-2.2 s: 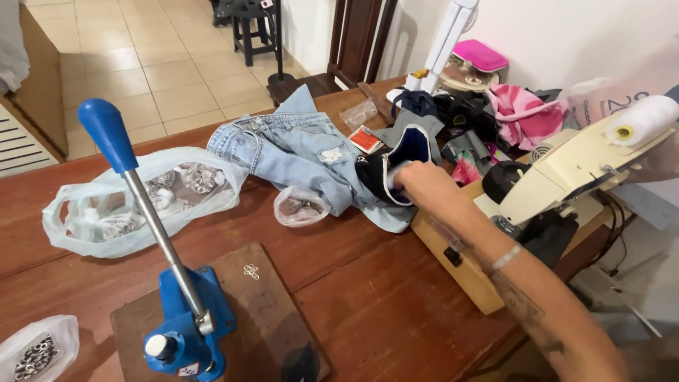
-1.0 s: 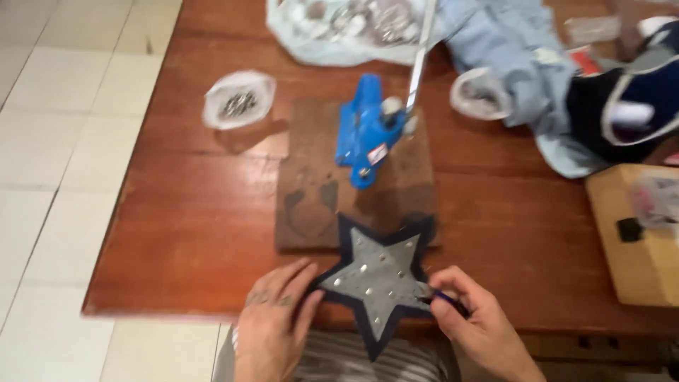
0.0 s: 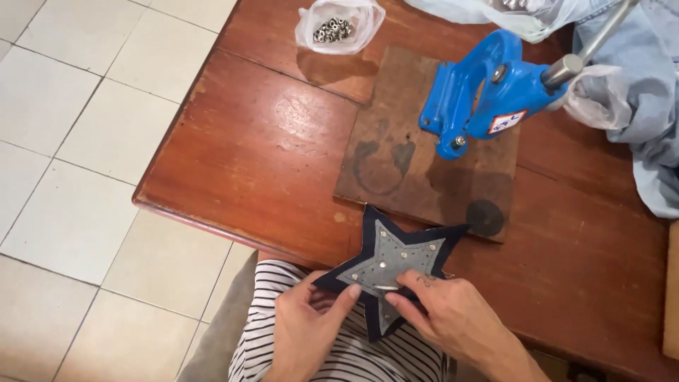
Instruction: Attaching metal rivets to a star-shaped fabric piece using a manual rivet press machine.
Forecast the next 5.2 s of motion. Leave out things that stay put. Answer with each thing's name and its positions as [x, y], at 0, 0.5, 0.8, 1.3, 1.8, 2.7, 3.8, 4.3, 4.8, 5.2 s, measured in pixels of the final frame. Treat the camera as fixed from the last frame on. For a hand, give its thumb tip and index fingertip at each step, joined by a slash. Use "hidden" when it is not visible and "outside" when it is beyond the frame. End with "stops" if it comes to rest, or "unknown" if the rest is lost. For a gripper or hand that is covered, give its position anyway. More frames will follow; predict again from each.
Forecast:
star-shaped denim fabric piece: [390, 265] [396, 265] [396, 265] [395, 263] [396, 262] [393, 261] [394, 260] [394, 262] [405, 257] [410, 261]
purple thread snips: [395, 290] [387, 284] [383, 282] [376, 280] [377, 281] [378, 283] [377, 284] [375, 287] [380, 271] [379, 278]
left hand: [356, 287]/[349, 285] [361, 275]/[355, 271] [361, 273]/[354, 269] [360, 273]/[354, 270] [360, 274]/[354, 269] [359, 272]/[353, 270] [360, 273]/[356, 273] [360, 274]/[357, 271] [365, 280]/[362, 267] [373, 285]/[366, 278]
right hand: [390, 302]/[400, 286] [385, 298]/[403, 286] [380, 293]/[399, 284] [378, 290]/[401, 287] [402, 291]/[393, 282] [379, 295]/[397, 288] [382, 295]/[395, 285] [394, 291]/[390, 277] [376, 281]/[390, 285] [379, 286]/[387, 290]

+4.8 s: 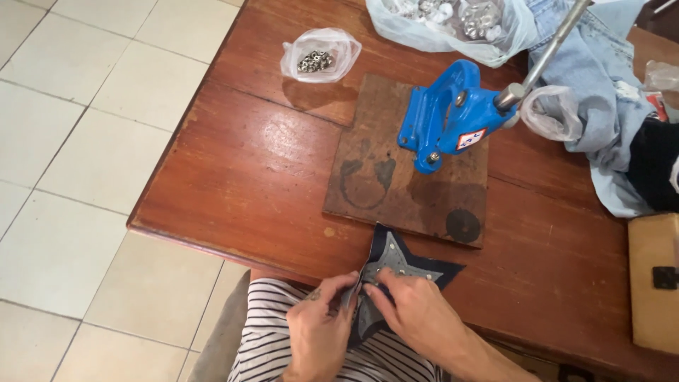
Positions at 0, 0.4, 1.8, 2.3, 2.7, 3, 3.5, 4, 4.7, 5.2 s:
star-shaped denim fabric piece: [395, 270] [398, 274] [409, 278] [364, 283] [378, 275] [424, 292] [420, 238] [436, 192] stops
purple thread snips: [370, 281] [369, 289] hidden hidden [577, 278] stops
left hand: [357, 293]/[354, 280] [365, 296]/[358, 290] [373, 308]/[379, 303] [339, 270]/[328, 295] [366, 285]/[362, 284] [399, 300]/[365, 256] [412, 206]/[408, 200] [431, 159]/[419, 149] [429, 156]/[420, 147] [428, 154]/[406, 126]
right hand: [368, 293]/[381, 297] [371, 299]/[379, 302] [390, 315]/[392, 299] [490, 288]/[504, 266] [438, 332]/[430, 293] [448, 288]/[436, 277] [431, 214]/[435, 200] [436, 155]/[449, 138] [433, 152]/[447, 138] [431, 158]/[444, 140]

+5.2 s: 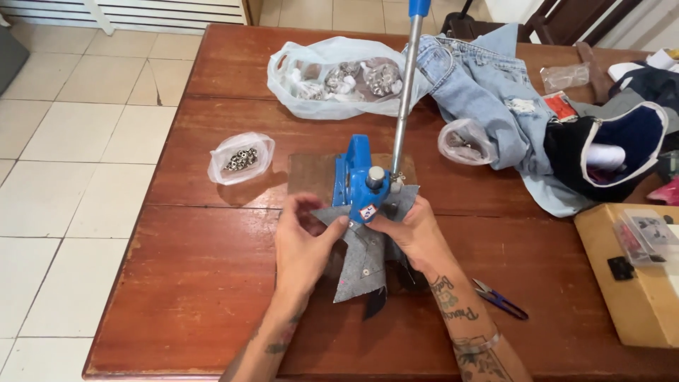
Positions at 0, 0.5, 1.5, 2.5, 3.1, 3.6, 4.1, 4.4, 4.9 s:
star-shaped denim fabric piece: [365, 250] [365, 253] [380, 259] [379, 255] [379, 256] [370, 258] [360, 264] stops
left hand: [347, 219]/[323, 198] [364, 230]/[362, 220] [363, 234]/[357, 227] [365, 232]/[357, 226] [366, 233]/[359, 225] [361, 236]/[355, 224] [361, 239]/[359, 223] stops
right hand: [357, 219]/[366, 197] [359, 220]/[371, 194] [429, 176]/[435, 170] [407, 189]/[422, 180] [415, 189]/[421, 184] [401, 190]/[402, 188] [365, 222]/[371, 225] [361, 226]/[366, 227] [357, 232]/[362, 228]

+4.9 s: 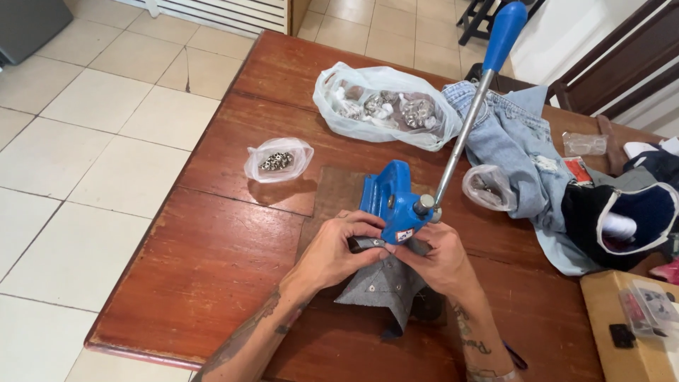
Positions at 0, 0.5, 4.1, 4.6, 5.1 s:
rivet press lever with blue grip: [477, 104] [477, 104] hidden [590, 152] [492, 115]
right hand: [384, 247]/[390, 244] [384, 249]/[389, 245] [379, 170]/[393, 172] [417, 215]/[426, 184] [430, 232]/[429, 219]

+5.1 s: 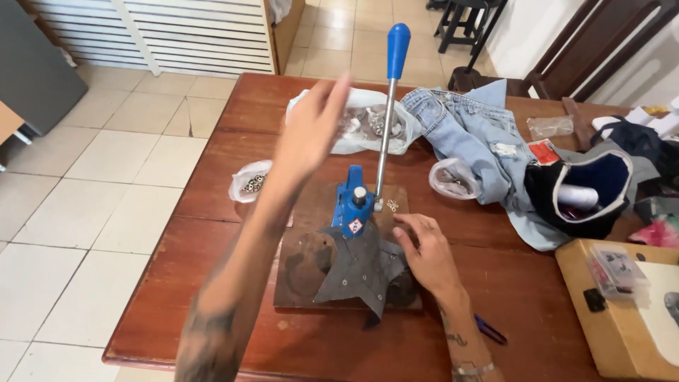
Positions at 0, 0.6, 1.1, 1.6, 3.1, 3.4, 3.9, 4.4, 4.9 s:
star-shaped denim fabric piece: [358, 268] [355, 274] [348, 303] [356, 348] [367, 364] [353, 372] outside [362, 360] [363, 355]
purple thread snips: [489, 329] [489, 329] [489, 329] [489, 329] [478, 328] [486, 340] outside [376, 350] [366, 355]
left hand: [350, 75]/[353, 96] [342, 238]/[339, 250] [332, 284]/[334, 271] outside outside outside outside [351, 366]/[337, 338] [340, 348]/[334, 352]
right hand: [396, 230]/[395, 218] [378, 239]/[386, 208] [372, 287]/[379, 256] [392, 365]/[393, 364] [475, 335]/[482, 322] [482, 343]/[488, 327] outside/[421, 372] [376, 361]/[385, 359] [369, 369]/[380, 372]

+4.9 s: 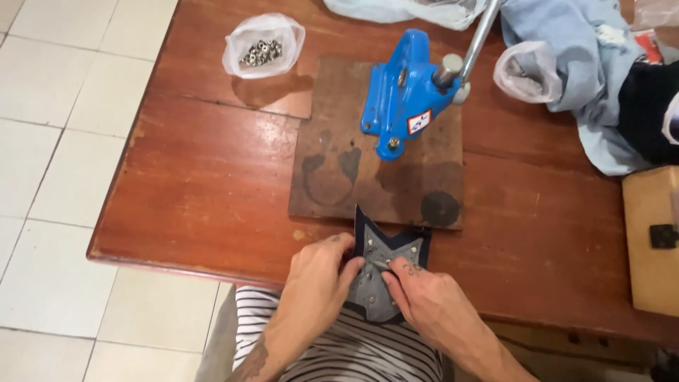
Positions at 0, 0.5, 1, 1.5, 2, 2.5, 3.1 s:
star-shaped denim fabric piece: [382, 267] [385, 268] [385, 267] [379, 261] [385, 258] [348, 254] [388, 292]
purple thread snips: [383, 266] [378, 267] hidden hidden hidden [494, 230] [562, 226]
left hand: [357, 259]/[350, 263] [358, 254]/[348, 266] [369, 258]/[354, 257] [362, 251]/[341, 269] [353, 285]/[353, 285] [318, 236]/[326, 236] [266, 271]/[268, 263]
right hand: [385, 280]/[397, 283] [380, 280]/[396, 282] [397, 281]/[388, 266] [383, 274]/[374, 260] [361, 283]/[368, 300] [496, 245]/[507, 228] [423, 302]/[397, 279]

